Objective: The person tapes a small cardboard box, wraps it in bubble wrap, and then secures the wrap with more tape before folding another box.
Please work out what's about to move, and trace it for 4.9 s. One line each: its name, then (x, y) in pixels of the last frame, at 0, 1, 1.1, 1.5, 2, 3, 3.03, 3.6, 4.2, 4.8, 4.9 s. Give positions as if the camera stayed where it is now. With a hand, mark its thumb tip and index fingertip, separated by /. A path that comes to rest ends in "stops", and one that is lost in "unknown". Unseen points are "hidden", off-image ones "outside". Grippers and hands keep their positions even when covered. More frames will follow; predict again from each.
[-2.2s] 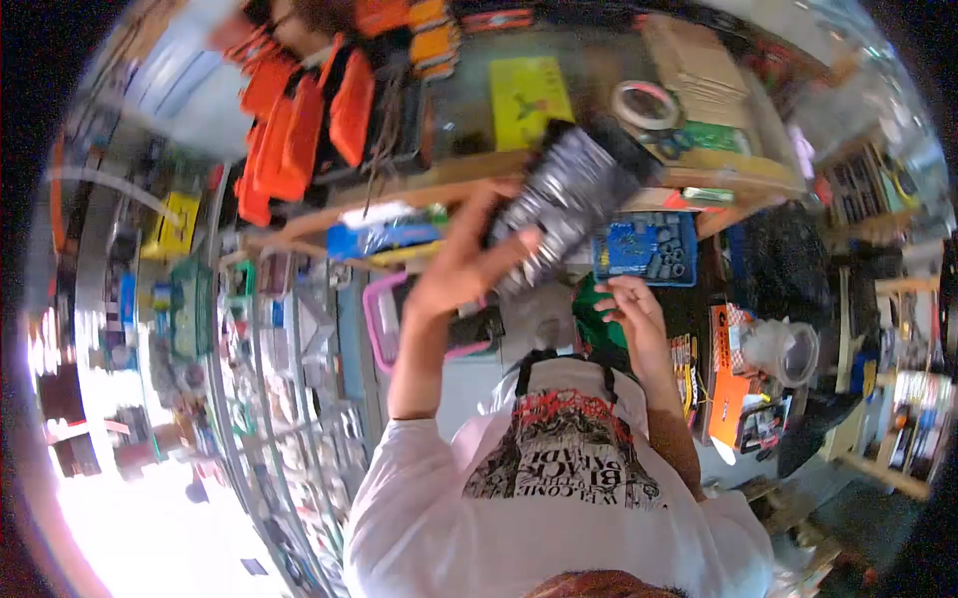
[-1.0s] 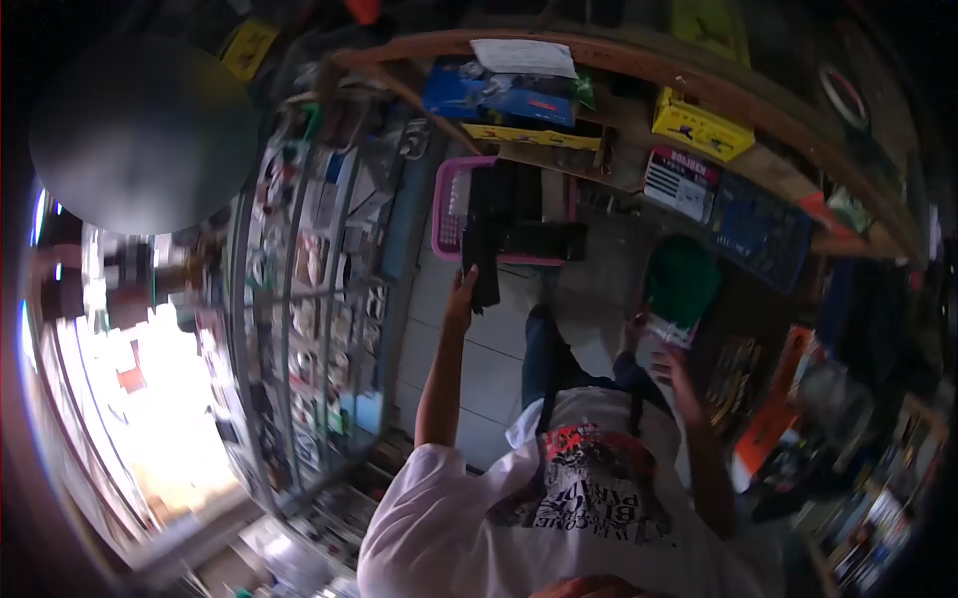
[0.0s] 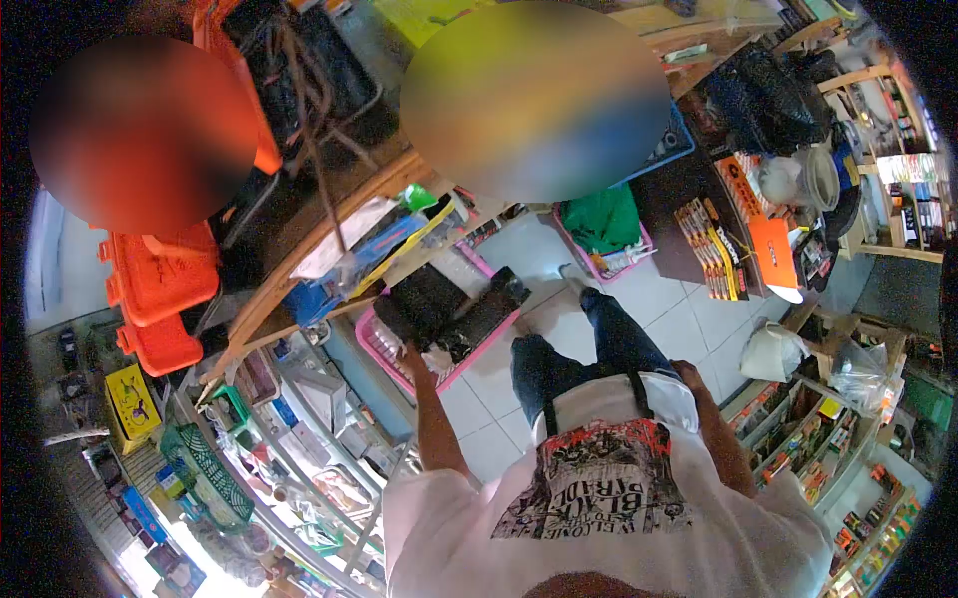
small brown cardboard box: outside outside outside outside outside outside outside (739, 197) (705, 241) (692, 249) (693, 249)
left hand: (411, 342)/(402, 349) (509, 294)/(512, 291) (513, 299)/(512, 295) (548, 366)/(547, 366) (547, 345)/(545, 342) (544, 334)/(544, 328) (541, 327)/(542, 320) (746, 238)/(681, 183) (726, 264)/(657, 231) (683, 246)/(668, 237) (676, 249)/(666, 237)
right hand: (667, 367)/(664, 362) (726, 181)/(721, 200) (741, 163)/(733, 174) (782, 104)/(772, 107) (791, 7)/(788, 2) unknown

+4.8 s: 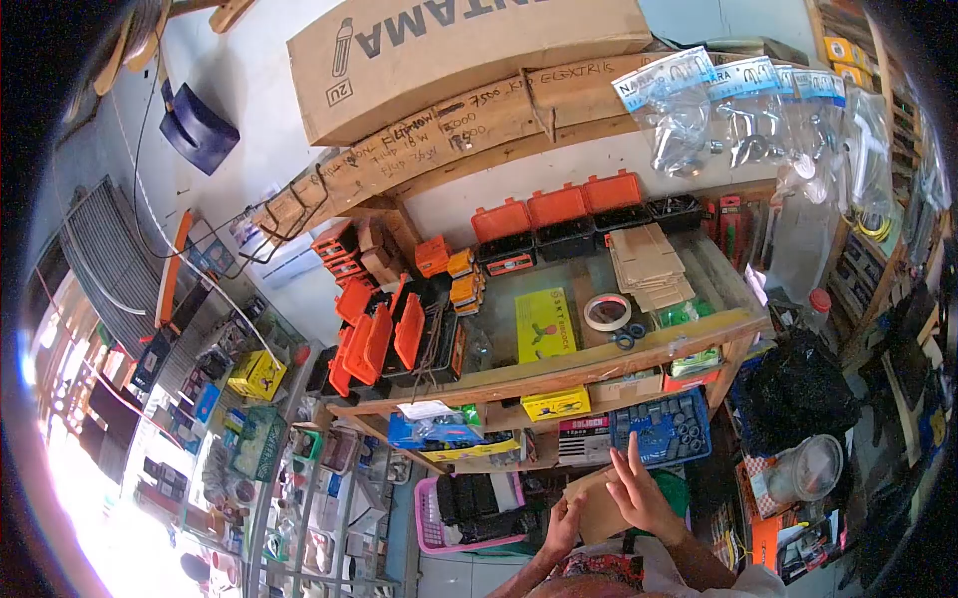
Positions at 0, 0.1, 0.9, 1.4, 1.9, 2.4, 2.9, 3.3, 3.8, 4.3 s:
small brown cardboard box: (599, 505) (601, 507) (593, 542) (593, 543) (591, 538) (599, 517) (517, 431) (536, 420) (576, 427) (592, 436)
left hand: (581, 496)/(586, 493) (579, 498)/(588, 494) (576, 521)/(583, 516) (571, 526)/(579, 524) (570, 528)/(577, 521) (578, 509)/(579, 501) (478, 430)/(510, 416) (497, 427)/(532, 408) (546, 441)/(573, 424) (570, 456)/(581, 442)
right hand: (610, 486)/(618, 447) (610, 488)/(625, 448) (615, 522)/(614, 511) (608, 513)/(614, 518) (606, 510)/(616, 518) (607, 507)/(613, 497) (534, 461)/(538, 411) (574, 408)/(578, 397) (583, 439)/(600, 392) (582, 464)/(622, 409)

